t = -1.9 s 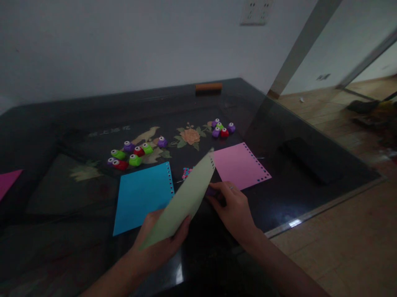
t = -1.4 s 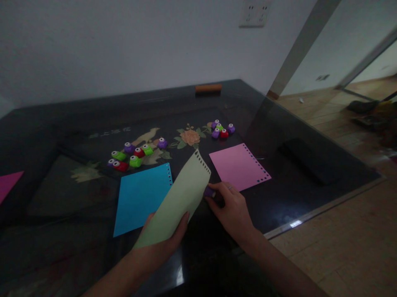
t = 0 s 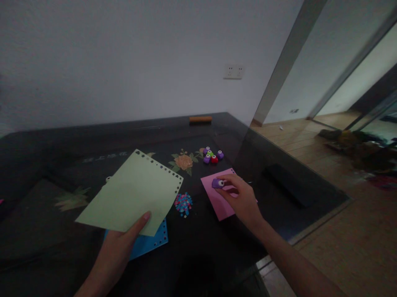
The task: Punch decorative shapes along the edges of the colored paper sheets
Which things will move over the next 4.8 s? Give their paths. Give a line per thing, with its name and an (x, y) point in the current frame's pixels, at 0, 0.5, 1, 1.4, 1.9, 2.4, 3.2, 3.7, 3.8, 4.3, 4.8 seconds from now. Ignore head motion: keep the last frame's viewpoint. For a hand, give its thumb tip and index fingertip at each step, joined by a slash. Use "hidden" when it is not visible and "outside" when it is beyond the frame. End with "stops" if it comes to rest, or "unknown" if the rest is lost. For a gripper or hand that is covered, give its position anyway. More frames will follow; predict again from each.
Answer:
pale green paper sheet: (135, 196) (145, 199) (147, 201) (153, 201) (174, 206) (201, 176) (214, 188) (221, 183) (224, 181) (232, 186) (229, 188)
purple craft punch: (218, 184) (220, 168) (202, 158) (195, 156) stops
left hand: (145, 209)/(138, 200) (151, 213)/(142, 200) (151, 213)/(145, 203) (156, 216)/(151, 206) (164, 218)/(165, 216) (195, 188)/(194, 184) (209, 200)/(206, 189) (207, 195)/(191, 173) (207, 196)/(196, 175) (216, 224)/(226, 212) (213, 221)/(219, 203)
right hand: (217, 188)/(216, 180) (219, 170)/(219, 164) (200, 161)/(201, 156) (193, 158)/(194, 155) (214, 173)/(212, 176) (232, 167)/(224, 172) (229, 179)/(230, 172) (236, 175)/(236, 169) (239, 173)/(239, 168) (244, 179)/(243, 173) (240, 180)/(239, 172)

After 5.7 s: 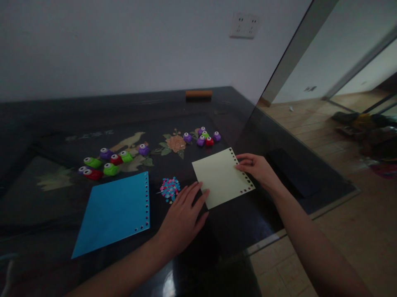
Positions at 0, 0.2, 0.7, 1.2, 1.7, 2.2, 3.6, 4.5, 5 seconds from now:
left hand: (204, 211)/(210, 192) (204, 212)/(210, 192) (203, 211)/(209, 193) (208, 221)/(219, 209) (209, 221)/(219, 208) (208, 221)/(220, 208) (121, 194)/(119, 179) (124, 199)/(123, 178) (124, 197)/(120, 174)
right hand: (234, 167)/(234, 158) (235, 167)/(234, 158) (238, 161)/(238, 156) (238, 160)/(236, 158) (238, 160)/(235, 159) (236, 161)/(235, 158) (146, 184)/(144, 175) (143, 192)/(140, 176) (143, 192)/(144, 182)

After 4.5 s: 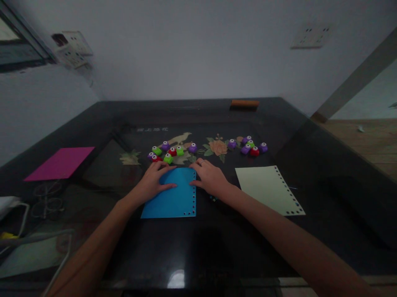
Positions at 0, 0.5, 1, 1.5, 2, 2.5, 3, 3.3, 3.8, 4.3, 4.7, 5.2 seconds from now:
bright blue paper sheet: (172, 192) (172, 192) (172, 192) (171, 190) (180, 164) (182, 162) (202, 171) (204, 171) (207, 173) (212, 168) (213, 167) (221, 157)
left hand: (176, 185)/(176, 167) (176, 184)/(176, 164) (176, 184)/(175, 167) (162, 162)/(161, 153) (166, 165)/(166, 169) (167, 167)/(165, 180) (189, 182)/(184, 197) (190, 183)/(185, 196) (191, 184)/(186, 197) (178, 171)/(181, 177) (163, 154)/(164, 153) (171, 159)/(167, 157)
right hand: (191, 184)/(190, 169) (191, 184)/(193, 175) (191, 183)/(193, 177) (190, 180)/(194, 181) (201, 159)/(212, 162) (206, 152)/(216, 163) (224, 182)/(231, 188) (223, 183)/(227, 184) (221, 186)/(220, 185) (224, 183)/(223, 182) (226, 181)/(225, 181) (231, 175)/(231, 178)

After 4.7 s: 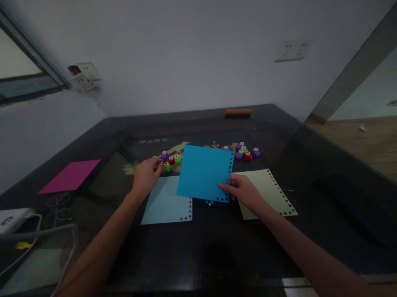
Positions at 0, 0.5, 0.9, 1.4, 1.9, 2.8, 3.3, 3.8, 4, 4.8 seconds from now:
bright blue paper sheet: (205, 173) (212, 163) (214, 162) (222, 154) (220, 156) (218, 154) (217, 155) (213, 159) (215, 165) (218, 179)
green craft punch: (167, 167) (167, 167) (165, 166) (190, 178) (201, 190) (205, 190) stops
left hand: (161, 164)/(162, 162) (169, 167)/(165, 166) (167, 167)/(165, 164) (194, 182)/(193, 175) (207, 196)/(209, 187) (206, 193)/(207, 188) (208, 193)/(206, 189) (208, 195)/(207, 192) stops
right hand: (218, 185)/(218, 185) (221, 180)/(223, 183) (222, 178)/(222, 178) (225, 176)/(227, 174) (222, 180)/(225, 181) (220, 181)/(223, 184) (220, 182)/(222, 184) (216, 187)/(218, 188) (214, 187)/(219, 192) (213, 188)/(219, 195)

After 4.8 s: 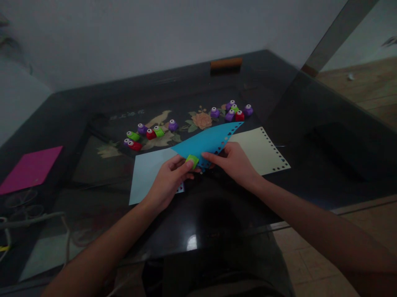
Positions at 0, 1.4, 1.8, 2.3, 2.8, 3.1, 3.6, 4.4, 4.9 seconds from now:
right hand: (202, 155)/(210, 162) (201, 153)/(208, 161) (201, 153)/(207, 161) (201, 155)/(210, 163) (201, 155)/(211, 165) (201, 155)/(210, 164) (201, 155)/(209, 162) (200, 156)/(206, 161) (200, 155)/(202, 156)

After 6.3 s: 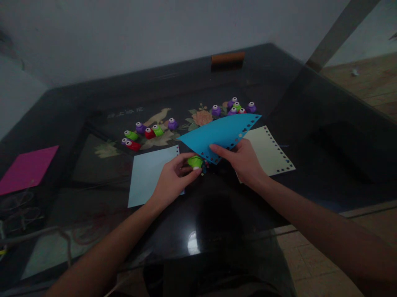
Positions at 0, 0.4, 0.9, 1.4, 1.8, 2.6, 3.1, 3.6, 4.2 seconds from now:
bright blue paper sheet: (218, 136) (222, 134) (222, 133) (222, 131) (221, 129) (284, 114) (295, 107) (293, 108) (280, 114)
green craft punch: (195, 163) (195, 165) (194, 165) (190, 161) (185, 155) (201, 120) (226, 103) (223, 112) (228, 112)
left hand: (202, 170)/(199, 158) (197, 172)/(201, 157) (192, 170)/(199, 156) (192, 167)/(195, 154) (191, 161)/(191, 148) (204, 118)/(205, 124) (231, 102)/(228, 102) (228, 111)/(225, 110) (226, 108)/(228, 111)
right hand: (210, 147)/(212, 147) (213, 145)/(215, 145) (214, 144)/(214, 146) (216, 142)/(218, 147) (216, 142)/(216, 143) (303, 122)/(295, 123) (313, 119)/(303, 118) (315, 118)/(302, 117) (300, 125)/(290, 124)

